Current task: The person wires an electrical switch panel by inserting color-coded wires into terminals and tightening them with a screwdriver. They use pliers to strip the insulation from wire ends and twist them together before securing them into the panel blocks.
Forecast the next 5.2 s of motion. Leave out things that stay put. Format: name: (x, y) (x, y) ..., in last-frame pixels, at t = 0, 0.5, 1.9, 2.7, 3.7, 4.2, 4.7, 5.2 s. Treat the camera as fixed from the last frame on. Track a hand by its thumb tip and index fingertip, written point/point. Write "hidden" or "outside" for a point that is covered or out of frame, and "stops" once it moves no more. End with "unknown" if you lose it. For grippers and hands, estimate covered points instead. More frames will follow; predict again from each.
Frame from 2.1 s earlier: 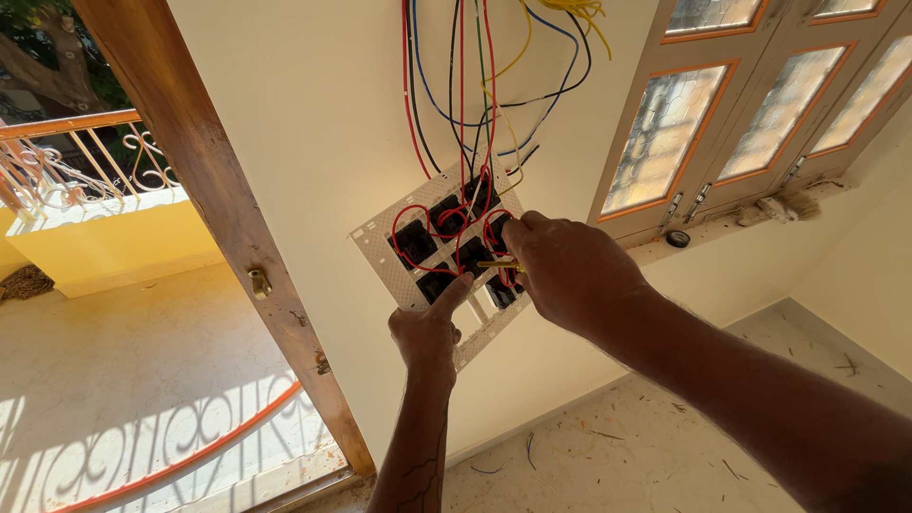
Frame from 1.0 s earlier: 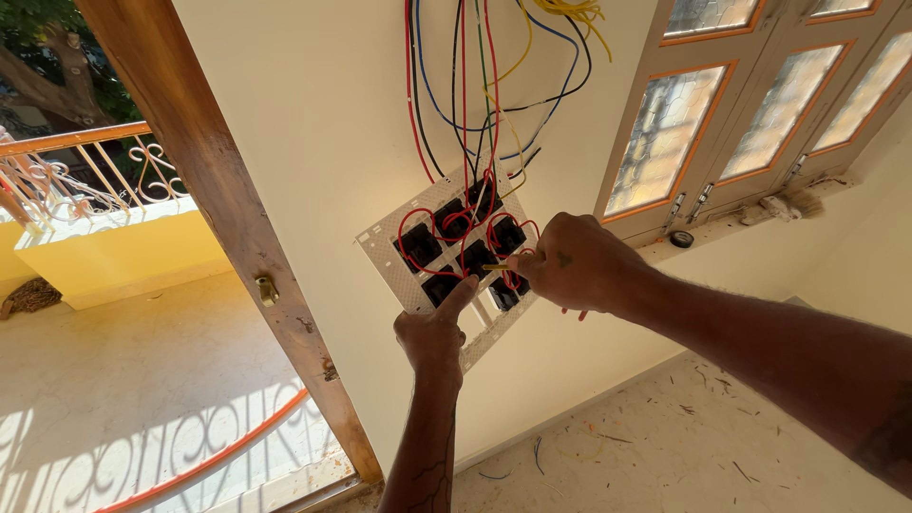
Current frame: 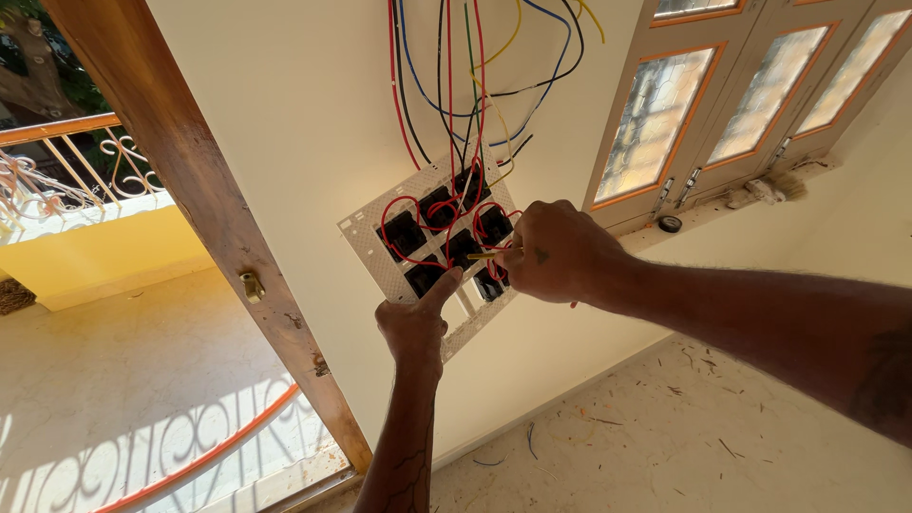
yellow screwdriver: (492, 255) (491, 257) (483, 257) (559, 192) (570, 97) (640, 102) (558, 68) (549, 90)
white switch panel: (437, 249) (440, 249) (434, 245) (437, 254) (458, 225) stops
blue wire: (549, 86) (549, 86) (549, 86) (549, 86) (580, 91) (616, 97) (581, 173) (549, 75)
blue wire: (416, 83) (416, 83) (416, 83) (416, 83) (416, 83) (416, 83) (384, 44) (403, 48)
left hand: (457, 273)/(420, 312) (461, 272)/(418, 320) (457, 273)/(422, 306) (440, 289)/(418, 321) (327, 259)/(304, 272) (394, 120)/(366, 116) (385, 89)/(356, 95) (490, 35)/(489, 61)
right hand: (512, 260)/(545, 269) (519, 264)/(545, 275) (527, 272)/(533, 260) (569, 230)/(572, 226) (550, 104)/(557, 111) (589, 110)/(564, 89) (557, 80)/(553, 63) (543, 102)/(537, 90)

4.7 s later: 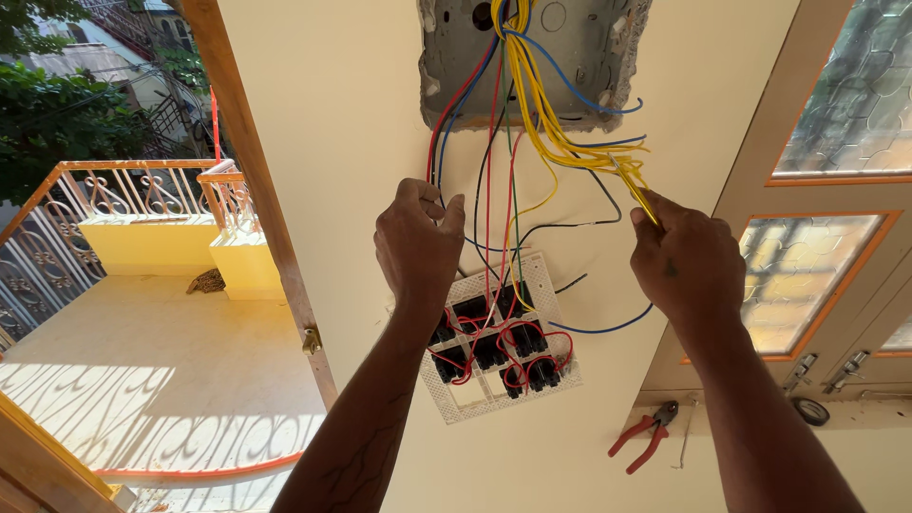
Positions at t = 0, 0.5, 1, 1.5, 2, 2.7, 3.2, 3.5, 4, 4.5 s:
yellow screwdriver: (644, 204) (629, 224) (565, 198) (649, 168) (609, 186) (584, 253) (544, 334) (588, 395) (603, 405) (594, 349)
blue wire: (627, 322) (604, 217) (559, 221) (600, 189) (570, 231) (496, 241) (511, 265) (546, 246) (558, 249) (576, 233)
blue wire: (439, 171) (437, 182) (437, 182) (437, 182) (437, 182) (437, 182) (437, 182) (444, 197) (413, 187) (490, 205)
left hand: (459, 199)/(435, 199) (562, 169)/(563, 189) (545, 174)/(548, 188) (548, 178)/(568, 166) (563, 178)/(557, 181) (478, 182)/(494, 158) (500, 225)/(478, 200) (459, 227)/(470, 236) (423, 236)/(424, 242) (525, 320)/(535, 307)
right hand: (639, 217)/(642, 199) (619, 235)/(617, 221) (559, 206)/(565, 198) (611, 192)/(615, 193) (566, 206)/(570, 195) (571, 260)/(560, 228) (512, 342)/(515, 319) (550, 402)/(533, 408) (569, 402)/(549, 399) (546, 361)/(535, 350)

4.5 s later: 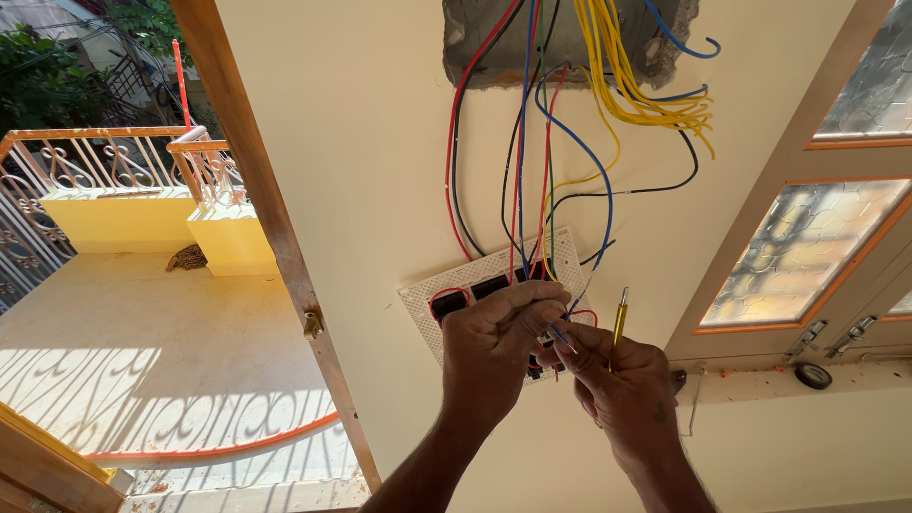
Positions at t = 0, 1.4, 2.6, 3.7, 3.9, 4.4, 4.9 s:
yellow screwdriver: (618, 328) (653, 293) (624, 271) (550, 250) (556, 259) (545, 268) (562, 262)
red-handled pliers: (677, 380) (677, 380) hidden (657, 400) (657, 399) (678, 422) (602, 372)
blue wire: (608, 207) (557, 169) (519, 174) (508, 173) (500, 171) (495, 179) (513, 177)
blue wire: (520, 178) (544, 155) (532, 144) (522, 139) (520, 134) (510, 143) (521, 151)
left hand: (551, 302)/(560, 288) (587, 297)/(595, 277) (588, 265)/(606, 262) (551, 270)/(561, 244) (550, 270)/(563, 256) (559, 277)/(549, 271) (565, 292)/(551, 281)
right hand: (568, 342)/(553, 330) (594, 299)/(587, 293) (604, 287)/(609, 251) (633, 382)/(660, 424) (633, 374)/(659, 409) (636, 387)/(654, 403) (594, 410)/(584, 384)

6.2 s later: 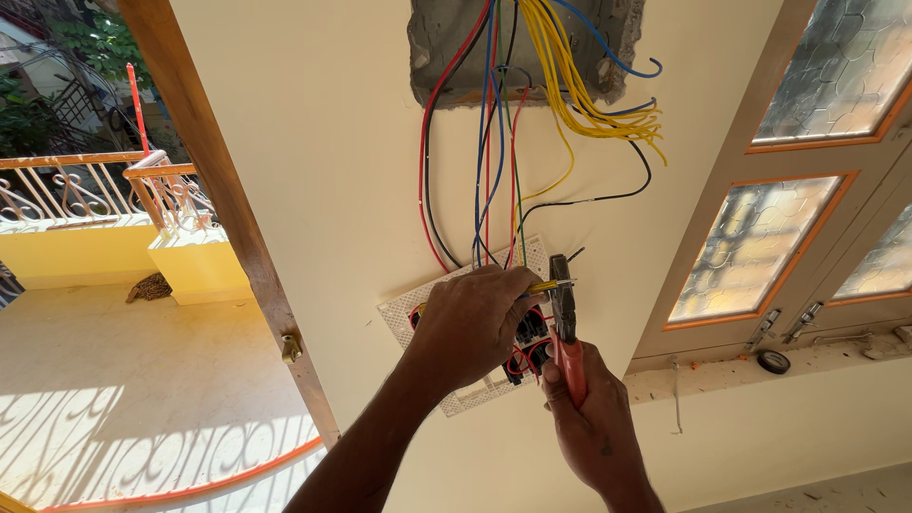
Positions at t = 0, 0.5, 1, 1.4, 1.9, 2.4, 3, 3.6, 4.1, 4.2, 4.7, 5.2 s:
yellow screwdriver: (542, 286) (526, 303) (496, 287) (544, 258) (530, 258) (531, 276) (536, 289) (526, 290) (543, 291) (539, 281) (519, 299) (516, 290)
red-handled pliers: (567, 339) (564, 340) (588, 341) (576, 353) (580, 341) (580, 337) (577, 345) (573, 351) (571, 334) (567, 326) (554, 338) (560, 331)
left hand: (532, 299)/(526, 297) (562, 342)/(517, 318) (521, 273)/(499, 304) (548, 281)/(539, 272) (547, 275)/(533, 277) (550, 289)/(538, 298) (543, 301)/(542, 305) (537, 301)/(537, 302) (535, 306)/(533, 306) (535, 301)/(529, 301) (564, 337)/(499, 319) (560, 312)/(501, 314)
right hand: (549, 363)/(554, 358) (558, 358)/(554, 376) (587, 346)/(556, 354) (562, 372)/(540, 387) (567, 370)/(557, 360) (568, 363)/(558, 350) (566, 367)/(549, 381) (571, 374)/(547, 384) (563, 357)/(570, 348) (561, 351)/(568, 353) (543, 354)/(550, 388) (556, 355)/(560, 394)

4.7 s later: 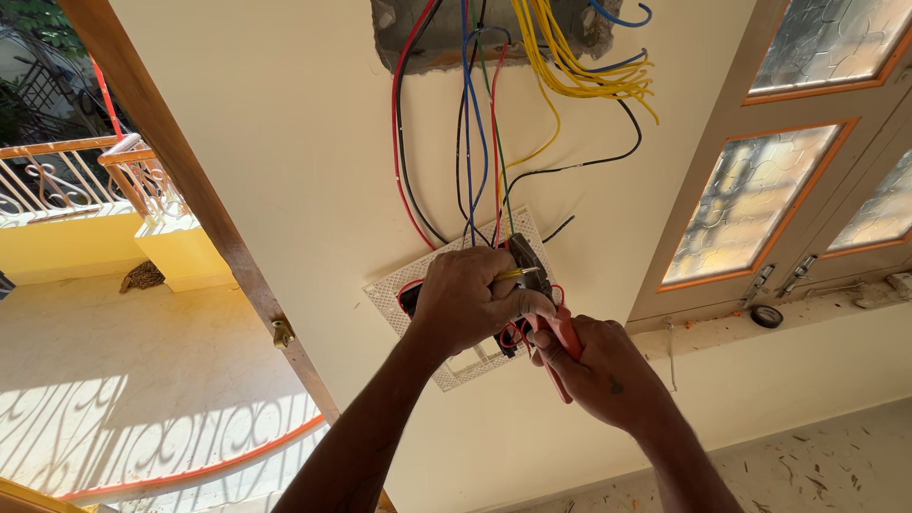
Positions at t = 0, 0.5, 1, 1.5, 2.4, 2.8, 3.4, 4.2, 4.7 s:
yellow screwdriver: (509, 274) (505, 264) (531, 296) (525, 263) (536, 243) (515, 241) (529, 252) (527, 267) (529, 269)
red-handled pliers: (546, 311) (552, 303) (555, 334) (583, 335) (565, 353) (564, 358) (564, 362) (566, 374) (561, 380)
blue wire: (484, 164) (488, 164) (503, 162) (474, 157) (449, 155) (449, 147) (455, 155) (491, 162) (496, 161)
blue wire: (467, 150) (470, 150) (480, 148) (462, 144) (463, 133) (458, 132) (461, 141) (473, 148) (472, 147)
left hand: (555, 310)/(488, 295) (551, 285)/(491, 290) (535, 270)/(522, 288) (521, 284)/(518, 252) (540, 253)/(549, 240) (536, 240)/(523, 227) (537, 255)/(548, 247) (554, 271)/(556, 254) (549, 270)/(553, 254)
right hand: (535, 328)/(544, 360) (548, 327)/(554, 365) (559, 329)/(531, 353) (556, 361)/(540, 347) (543, 371)/(532, 380) (541, 376)/(531, 383) (545, 385)/(532, 386) (541, 389)/(526, 401) (540, 396)/(525, 409)

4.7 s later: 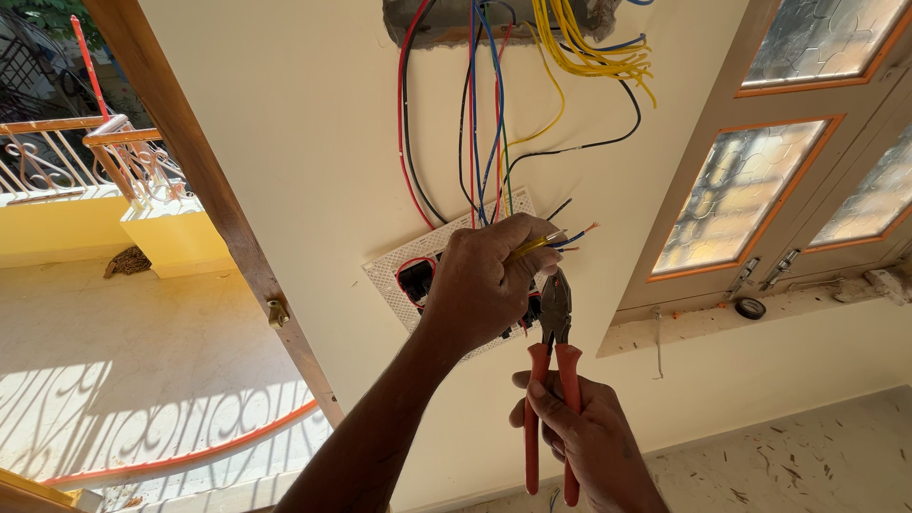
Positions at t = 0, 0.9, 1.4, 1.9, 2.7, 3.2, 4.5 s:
yellow screwdriver: (527, 249) (520, 225) (508, 228) (513, 237) (513, 225) (539, 257) (500, 267)
red-handled pliers: (554, 362) (545, 340) (559, 316) (556, 297) (557, 301) (564, 295) (638, 349)
blue wire: (497, 143) (490, 137) (485, 137) (489, 135) (484, 131) (490, 137) (443, 120)
blue wire: (475, 128) (475, 123) (475, 122) (474, 125) (467, 113) (471, 121) (435, 96)
left hand: (546, 251)/(551, 236) (531, 233)/(530, 224) (530, 233)/(525, 236) (527, 244)/(515, 256) (526, 226)/(513, 223) (521, 250)/(521, 236) (525, 254)/(505, 222)
right hand: (533, 376)/(518, 390) (528, 351)/(514, 359) (541, 353)/(527, 359) (548, 338)/(537, 316) (547, 340)/(545, 317) (560, 325)/(570, 318) (605, 369)/(618, 360)

